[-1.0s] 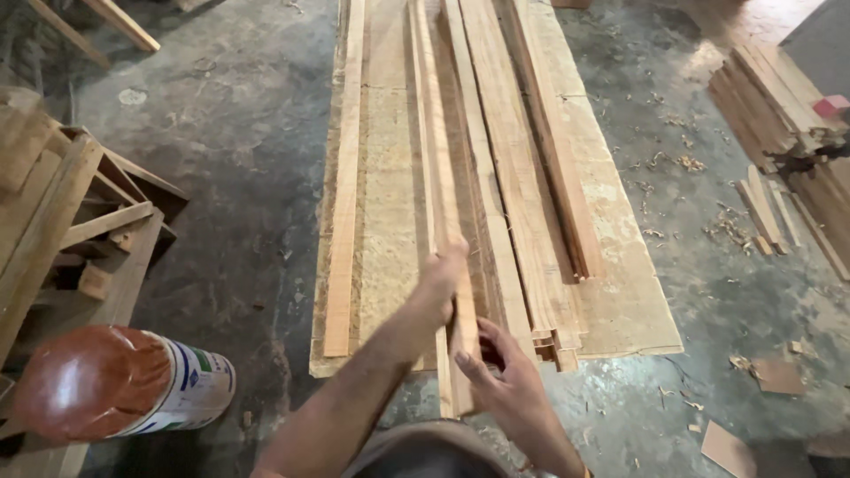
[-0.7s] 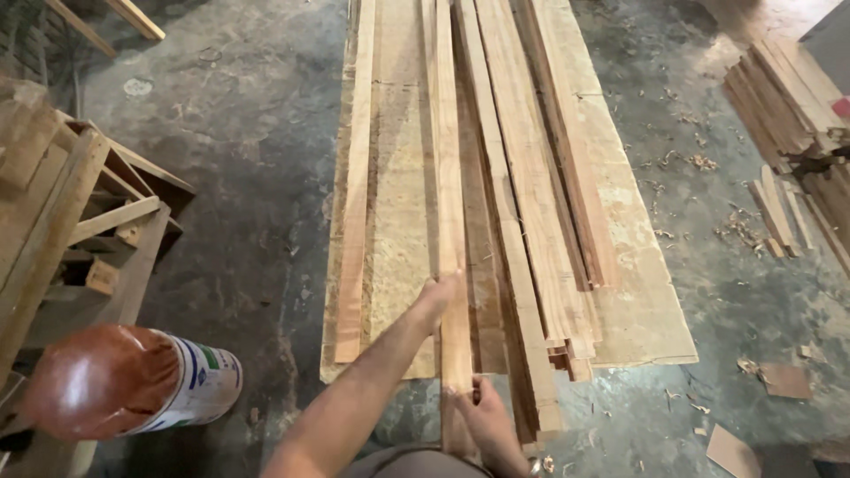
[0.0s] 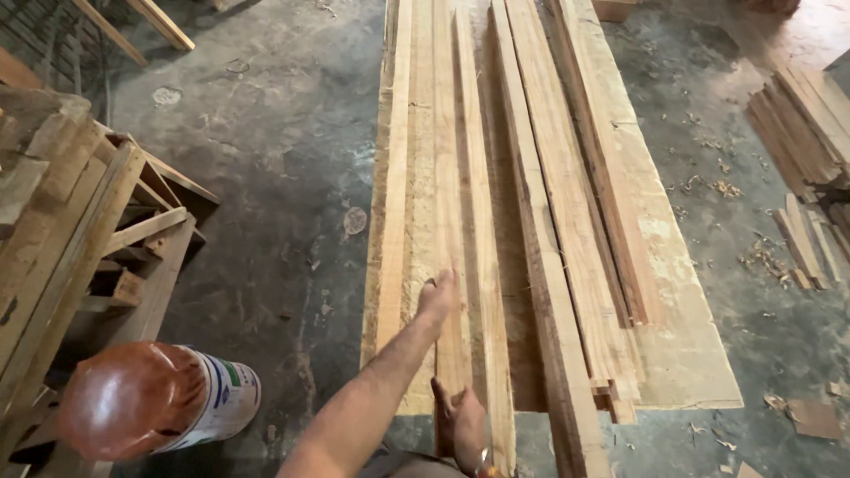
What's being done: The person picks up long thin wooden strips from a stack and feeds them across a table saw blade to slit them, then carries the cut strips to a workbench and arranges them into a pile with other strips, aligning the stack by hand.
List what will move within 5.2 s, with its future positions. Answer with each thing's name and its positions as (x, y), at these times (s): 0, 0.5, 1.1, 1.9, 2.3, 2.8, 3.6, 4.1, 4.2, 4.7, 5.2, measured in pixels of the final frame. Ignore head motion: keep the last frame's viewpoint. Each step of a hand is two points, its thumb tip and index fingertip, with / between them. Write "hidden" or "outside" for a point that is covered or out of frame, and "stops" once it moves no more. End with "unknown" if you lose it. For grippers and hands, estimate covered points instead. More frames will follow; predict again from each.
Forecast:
thin pale wooden strip: (446, 186) (419, 165) (434, 193) stops
long wooden strip with dark patch: (534, 199) (534, 199) (536, 201) (605, 191) (589, 206) (570, 226) (613, 226) (730, 243) (733, 248) (699, 242) (742, 269)
left hand: (449, 273)/(456, 286) (429, 269)/(425, 275) (461, 336)/(454, 325) (630, 310)/(636, 321) (603, 320)/(613, 335) (567, 346)/(587, 369) (581, 345)/(585, 352) (678, 333)/(685, 338) (686, 335)/(692, 342) (573, 363)/(563, 358) (560, 378)/(548, 373)
right hand: (434, 391)/(455, 404) (412, 354)/(442, 362) (551, 424)/(580, 418) (757, 429)/(689, 393) (656, 428)/(618, 387) (564, 423)/(561, 425) (561, 474)/(561, 456) (683, 462)/(683, 460) (688, 453)/(688, 448) (665, 427)/(681, 415) (611, 360)/(621, 355)

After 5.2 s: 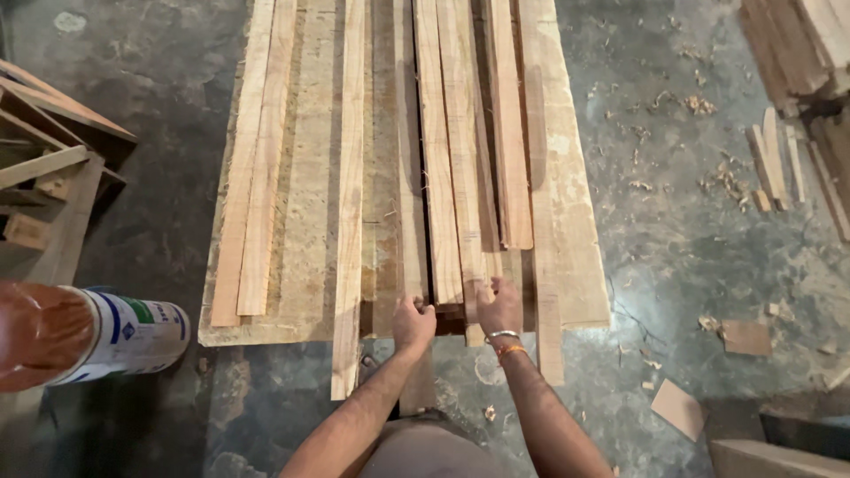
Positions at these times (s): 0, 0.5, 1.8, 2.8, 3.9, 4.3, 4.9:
thick reddish wooden strip: (509, 106) (509, 106) (599, 15) (610, 69) (544, 145) (524, 140) (519, 101)
right hand: (479, 284)/(493, 278) (474, 290)/(487, 284) (624, 106)/(635, 87) (627, 164)/(657, 125) (565, 251)/(569, 225) (537, 256)/(540, 242) (535, 261)/(530, 260)

